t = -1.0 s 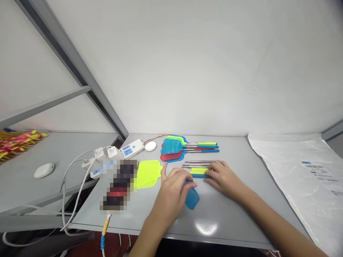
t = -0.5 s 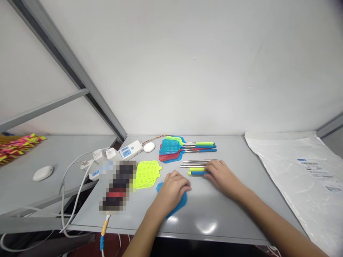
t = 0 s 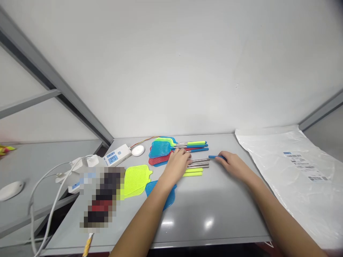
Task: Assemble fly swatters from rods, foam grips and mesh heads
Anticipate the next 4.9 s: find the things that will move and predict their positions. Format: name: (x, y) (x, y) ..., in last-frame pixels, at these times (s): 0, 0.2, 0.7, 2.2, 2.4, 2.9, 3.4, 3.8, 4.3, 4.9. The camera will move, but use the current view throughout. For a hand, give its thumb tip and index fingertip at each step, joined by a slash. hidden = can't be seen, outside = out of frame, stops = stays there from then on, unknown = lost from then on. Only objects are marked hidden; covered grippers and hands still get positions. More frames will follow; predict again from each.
blue mesh swatter head: (160, 193) (160, 193) (160, 193) (160, 193) (160, 193) (160, 193) (163, 195) (164, 192) (168, 193) (167, 194)
blue foam grip: (217, 157) (218, 158) (219, 157) (209, 169) (209, 171) (208, 181) (222, 194) (219, 190) stops
telescopic metal rod: (197, 160) (199, 158) (199, 157) (189, 170) (190, 172) (189, 182) (199, 190) (198, 189) (199, 191) (193, 192)
left hand: (191, 160)/(191, 160) (192, 159)/(190, 161) (185, 160)/(189, 159) (180, 173)/(182, 175) (182, 173)/(183, 177) (183, 183)/(185, 186) (176, 198)/(175, 182) (177, 195)/(177, 185) (179, 200)/(183, 191) (182, 204)/(182, 187)
right hand: (217, 156)/(219, 161) (218, 157)/(221, 162) (217, 157)/(218, 161) (208, 169)/(209, 173) (207, 171)/(209, 176) (206, 181)/(206, 183) (220, 196)/(217, 194) (218, 194)/(215, 188) (217, 195)/(213, 185) (202, 192)/(200, 190)

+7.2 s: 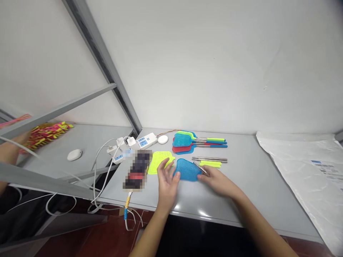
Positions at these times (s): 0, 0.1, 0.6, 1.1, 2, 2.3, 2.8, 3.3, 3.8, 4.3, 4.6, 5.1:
blue mesh swatter head: (188, 170) (189, 169) (177, 158) (172, 159) (166, 159) (168, 159) (166, 152) (171, 144) (178, 143) (168, 136) (157, 139) (141, 134)
blue foam grip: (214, 178) (215, 173) hidden hidden (209, 180) (211, 181) (208, 182) (209, 177) (222, 179) (236, 184) (231, 184) (236, 184)
telescopic metal rod: (201, 168) (206, 163) (200, 167) (197, 173) (191, 171) (193, 172) (191, 170) (195, 165) (206, 166) (206, 164) (197, 165) (189, 160)
left hand: (178, 173)/(171, 162) (175, 173)/(170, 163) (184, 160)/(181, 155) (179, 161)/(182, 159) (175, 160)/(179, 157) (178, 160)/(183, 159) (177, 156)/(185, 160) (189, 157)/(197, 162) (195, 156)/(201, 159) (200, 156)/(207, 158) (188, 157)/(194, 159) (200, 162)/(205, 163)
right hand: (198, 175)/(201, 177) (202, 167)/(203, 170) (197, 172)/(199, 169) (196, 175)/(202, 177) (208, 181)/(213, 189) (210, 184)/(214, 192) (207, 179)/(209, 192) (208, 177)/(214, 188) (221, 182)/(227, 191) (228, 181)/(227, 185) (225, 182)/(229, 190) (231, 180)/(229, 184)

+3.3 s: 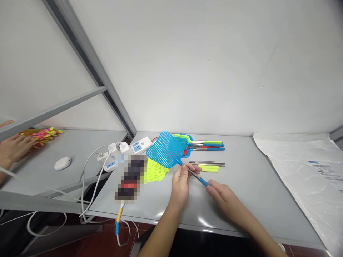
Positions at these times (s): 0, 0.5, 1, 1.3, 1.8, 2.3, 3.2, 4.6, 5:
blue mesh swatter head: (166, 151) (173, 149) (162, 142) (150, 146) (133, 141) (114, 124) (94, 123) (111, 113) (125, 128)
blue foam grip: (207, 185) (220, 187) (236, 192) (230, 192) (236, 191) (250, 191) (252, 187) (228, 190) (224, 190)
telescopic metal rod: (191, 173) (203, 174) (203, 171) (194, 172) (185, 167) (179, 157) (168, 155) (168, 152) (175, 161)
left hand: (185, 164)/(194, 170) (191, 164)/(198, 166) (196, 163)/(204, 165) (184, 165)/(191, 167) (197, 169)/(203, 170) (175, 154)/(182, 155) (191, 159)/(200, 162) (190, 162)/(199, 158) (188, 163)/(199, 168)
right hand: (206, 185)/(212, 196) (220, 190)/(226, 200) (227, 189)/(226, 193) (224, 190)/(228, 198) (230, 188)/(228, 192) (240, 188)/(244, 196) (244, 185)/(243, 188) (228, 191)/(228, 196) (224, 192)/(224, 198)

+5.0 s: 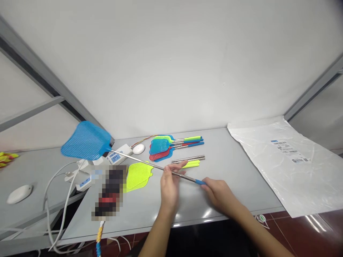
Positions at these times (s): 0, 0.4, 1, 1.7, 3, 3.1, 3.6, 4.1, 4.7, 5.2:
blue mesh swatter head: (87, 142) (89, 158) (132, 162) (156, 165) (159, 140) (159, 142) stops
blue foam grip: (204, 183) (205, 187) (205, 187) (203, 179) (190, 137) (189, 138) (188, 140) (191, 140) stops
telescopic metal rod: (153, 166) (156, 175) (175, 177) (184, 174) (177, 138) (177, 139) stops
left hand: (164, 166)/(176, 168) (129, 166)/(144, 165) (133, 169)/(139, 160) (161, 168)/(162, 163) (160, 146)/(153, 137) (164, 149)/(160, 140) (169, 152)/(167, 146) (167, 152)/(166, 148) (150, 181)/(149, 172) (150, 179)/(150, 169)
right hand: (204, 185)/(205, 190) (205, 187)/(208, 194) (204, 188)/(207, 195) (201, 180)/(198, 178) (187, 136)/(186, 138) (186, 137)/(185, 140) (188, 139)/(186, 140) (194, 139)/(191, 137) (194, 156)/(191, 153) (191, 162)/(190, 161)

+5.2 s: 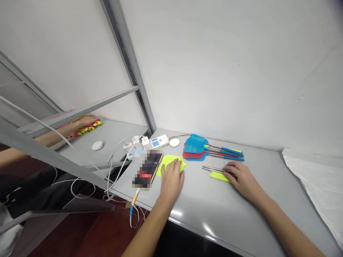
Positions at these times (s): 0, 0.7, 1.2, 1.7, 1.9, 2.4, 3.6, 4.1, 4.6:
neon yellow mesh swatter head: (172, 165) (170, 164) (170, 162) (171, 165) (170, 163) (194, 183) (198, 185) stops
telescopic metal rod: (218, 169) (219, 168) (219, 167) (220, 166) (220, 166) (220, 165) (233, 155) (234, 151) (233, 156)
neon yellow foam grip: (221, 178) (221, 178) (221, 178) (221, 178) (221, 178) (221, 178) (220, 176) (222, 178) (206, 163)
left hand: (181, 171)/(183, 162) (182, 167)/(183, 161) (185, 165)/(186, 167) (181, 165)/(183, 165) (182, 165)/(184, 166) (206, 169)/(206, 172) (215, 179)/(212, 172) (221, 175)/(218, 173) (207, 146)/(207, 151)
right hand: (226, 173)/(223, 171) (227, 170)/(226, 172) (227, 167)/(226, 170) (231, 166)/(229, 169) (232, 166)/(230, 169) (231, 166)/(229, 168) (242, 161)/(241, 163) (242, 160)/(246, 168) (232, 175)/(241, 173)

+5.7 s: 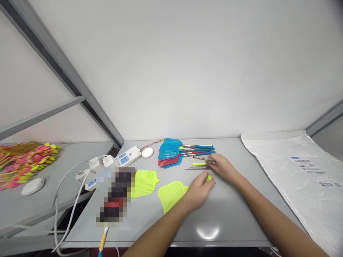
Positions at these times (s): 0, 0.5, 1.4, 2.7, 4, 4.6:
telescopic metal rod: (204, 159) (227, 151) (217, 159) (207, 165) (228, 177) (229, 177)
neon yellow foam grip: (208, 178) (207, 179) hidden (204, 178) (222, 190) (223, 189)
left hand: (213, 181)/(214, 185) (213, 179)/(211, 185) (215, 177)/(220, 172) (210, 182)/(201, 193) (193, 174)/(196, 172) (231, 172)/(242, 170)
right hand: (208, 163)/(212, 165) (217, 155)/(215, 167) (204, 172)/(203, 176) (207, 168)/(203, 177) (222, 166)/(229, 182) (223, 168)/(225, 182)

